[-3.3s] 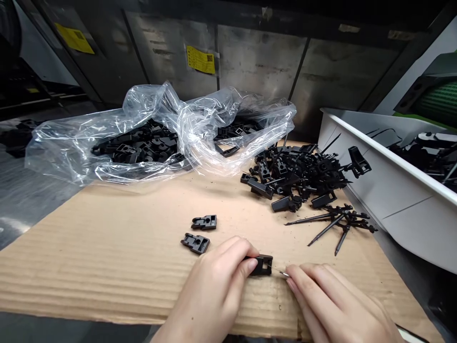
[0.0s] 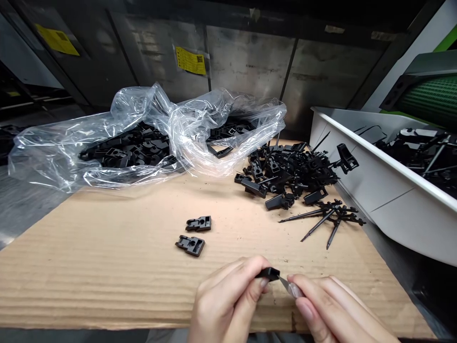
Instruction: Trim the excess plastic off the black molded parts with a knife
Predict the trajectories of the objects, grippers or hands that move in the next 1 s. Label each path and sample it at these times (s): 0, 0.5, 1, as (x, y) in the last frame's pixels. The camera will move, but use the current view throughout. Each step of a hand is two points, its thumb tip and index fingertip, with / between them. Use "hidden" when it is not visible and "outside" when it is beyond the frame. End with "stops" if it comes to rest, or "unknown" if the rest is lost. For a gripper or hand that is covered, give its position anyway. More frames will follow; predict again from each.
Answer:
black molded plastic clip: (268, 274) (256, 287) (264, 273)
left hand: (258, 286)/(273, 276) (258, 276)/(265, 271) (260, 283)/(268, 262)

